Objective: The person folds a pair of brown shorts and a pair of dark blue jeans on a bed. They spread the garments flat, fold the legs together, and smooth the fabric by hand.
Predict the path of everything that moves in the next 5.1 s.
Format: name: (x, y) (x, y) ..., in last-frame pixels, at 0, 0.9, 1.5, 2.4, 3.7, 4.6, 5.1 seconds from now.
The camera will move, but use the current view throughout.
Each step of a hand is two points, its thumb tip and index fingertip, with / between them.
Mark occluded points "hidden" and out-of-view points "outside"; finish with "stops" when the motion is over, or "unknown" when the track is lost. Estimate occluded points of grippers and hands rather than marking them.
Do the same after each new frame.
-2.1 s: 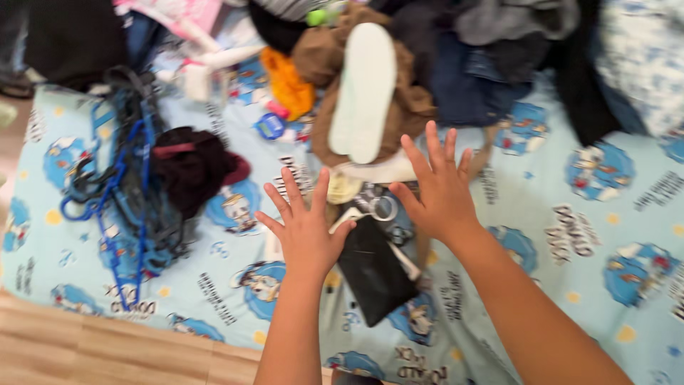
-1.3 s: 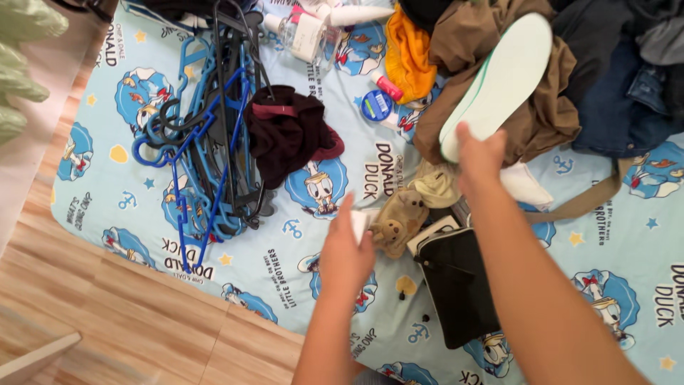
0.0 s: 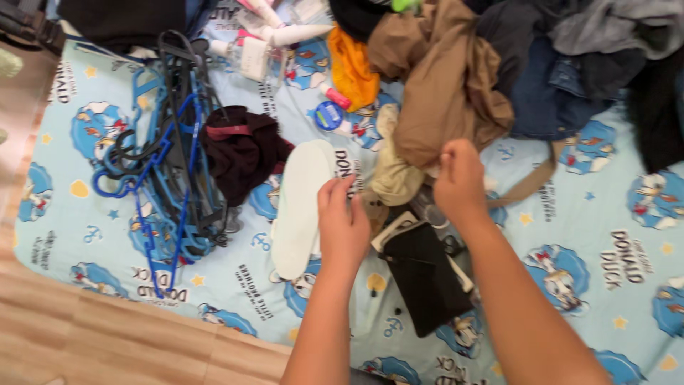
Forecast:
brown shorts: (440, 88) outside hidden outside hidden outside hidden
pair of pale green insoles: (302, 209) (395, 374) stops
left hand: (359, 198)/(351, 176) outside unknown

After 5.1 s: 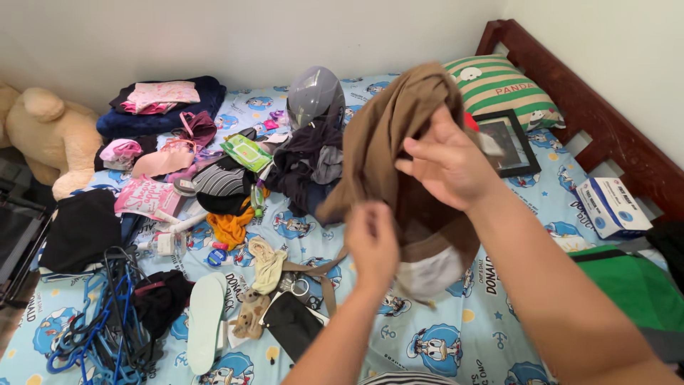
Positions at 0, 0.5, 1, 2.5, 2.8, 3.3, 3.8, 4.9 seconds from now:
brown shorts: (406, 171) (429, 162) (375, 237) (383, 231) (414, 220) (447, 248) (418, 264) (392, 242)
left hand: (384, 204)/(381, 205) (328, 224)/(311, 210) (392, 202)/(400, 194) (480, 219)/(490, 204) (530, 245)/(540, 229) (447, 191)/(450, 183) (345, 203)/(350, 201) (379, 180)/(391, 149)
right hand: (410, 143)/(409, 86) (493, 110)/(520, 67) (407, 211)/(397, 208) (407, 216)/(394, 217) (413, 205)/(398, 204) (397, 179)/(382, 173) (403, 233)/(384, 227) (396, 262)/(394, 237)

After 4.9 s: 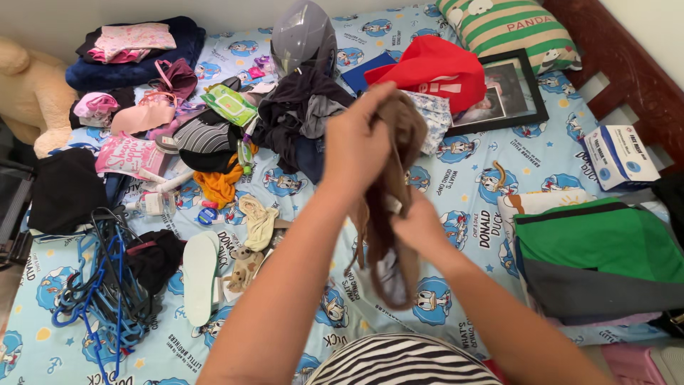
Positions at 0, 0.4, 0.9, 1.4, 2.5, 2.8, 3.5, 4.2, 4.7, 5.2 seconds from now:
brown shorts: (390, 192) (365, 184) (391, 175) (398, 159) (417, 230) (391, 215) (380, 202) stops
left hand: (377, 123)/(390, 86) (278, 113)/(280, 113) (230, 121)/(227, 109) (274, 130)/(305, 120) (287, 152)/(278, 145) (314, 157)/(311, 155) (360, 172)/(361, 167) (418, 215)/(416, 214) (424, 237)/(422, 229) (416, 217)/(417, 209)
right hand: (393, 213)/(393, 188) (484, 196)/(450, 186) (575, 143)/(561, 136) (555, 115)/(552, 107) (546, 163)/(546, 168) (479, 164)/(478, 163) (462, 193)/(460, 185) (457, 208)/(461, 205) (442, 211)/(449, 201) (437, 222)/(434, 215)

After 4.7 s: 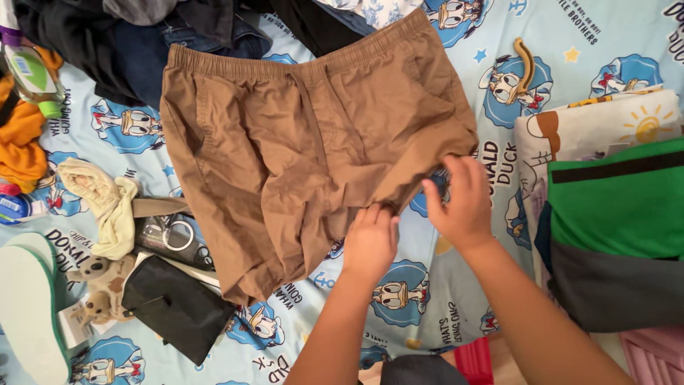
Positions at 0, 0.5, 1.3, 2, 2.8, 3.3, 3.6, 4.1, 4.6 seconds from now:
brown shorts: (315, 155) (313, 146) (324, 168) (341, 186) (349, 179) (350, 182) (351, 185) (353, 187) (351, 192)
left hand: (396, 221)/(391, 208) (380, 171)/(380, 155) (415, 297)/(401, 276) (391, 282)/(380, 279) (389, 311)/(382, 308) (396, 340)/(393, 328) (377, 321)/(376, 322) (337, 270)/(341, 282) (419, 321)/(395, 300)
right hand: (427, 184)/(441, 164) (416, 183)/(410, 171) (467, 252)/(476, 246) (517, 263)/(524, 266) (537, 276)/(544, 267) (548, 281)/(545, 275) (551, 286)/(547, 277) (553, 294)/(554, 282) (544, 294)/(551, 286)

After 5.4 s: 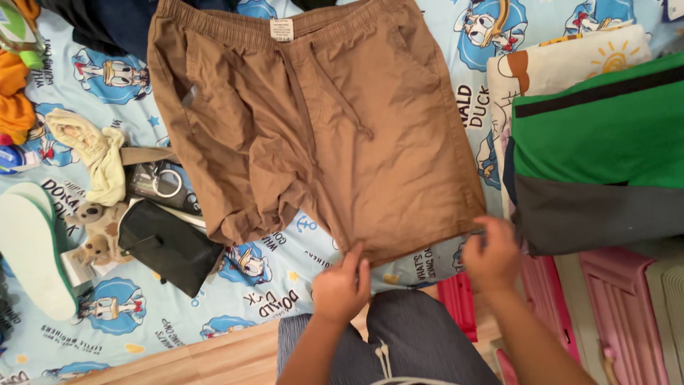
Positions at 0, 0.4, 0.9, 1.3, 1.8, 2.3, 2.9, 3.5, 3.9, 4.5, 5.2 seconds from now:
brown shorts: (315, 126) (312, 130) (306, 137) (279, 147) (275, 155) (258, 161) (268, 160) (260, 162) (273, 161) (286, 166) (294, 171)
black zip pouch: (171, 246) (171, 246) (171, 246) (100, 254) outside outside stops
flat white phone-accessory package: (188, 218) (188, 218) (188, 218) (135, 231) (11, 230) outside stops
left hand: (363, 264)/(361, 243) (386, 213)/(369, 183) (284, 248)/(278, 241) (193, 254)/(187, 227) (73, 242)/(64, 215) (211, 260)/(195, 242) (190, 236)/(180, 225) (234, 276)/(237, 261) (204, 227)/(198, 209) (189, 313)/(177, 288) (195, 307)/(205, 290)
right hand: (475, 233)/(474, 217) (393, 200)/(396, 166) (413, 188)/(434, 152) (244, 247)/(239, 229) (243, 239)/(238, 217) (255, 234)/(250, 224) (223, 245)/(229, 233) (248, 254)/(236, 240) (240, 279)/(234, 272) (244, 256)/(248, 252) (278, 284)/(295, 264)

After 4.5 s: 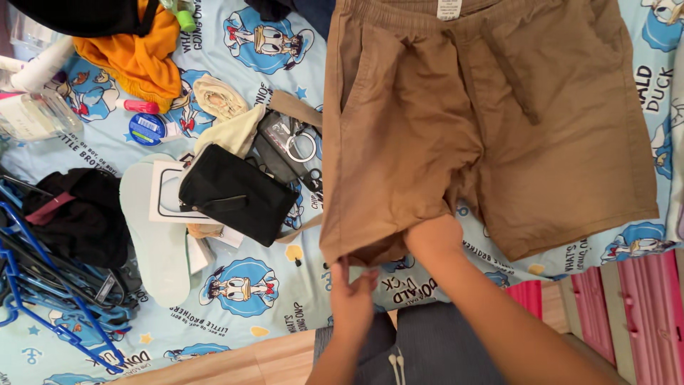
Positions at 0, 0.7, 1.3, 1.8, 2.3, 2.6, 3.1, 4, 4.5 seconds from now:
brown shorts: (479, 128) (483, 135) (483, 141) (488, 139) (486, 139) (482, 139) (479, 146) (478, 151) (474, 152)
left hand: (364, 272)/(345, 249) (361, 269)/(371, 253) (353, 305)/(353, 297) (355, 257)/(356, 237) (344, 254)/(341, 242) (341, 246)/(334, 237) (324, 289)/(297, 265) (324, 307)/(315, 290) (323, 304)/(320, 293)
right hand: (412, 222)/(411, 218) (445, 252)/(465, 232) (466, 276)/(469, 254) (478, 271)/(481, 256) (469, 278)/(473, 262) (467, 280)/(467, 266) (464, 283)/(465, 266) (466, 296)/(468, 276) (465, 293)/(466, 275)

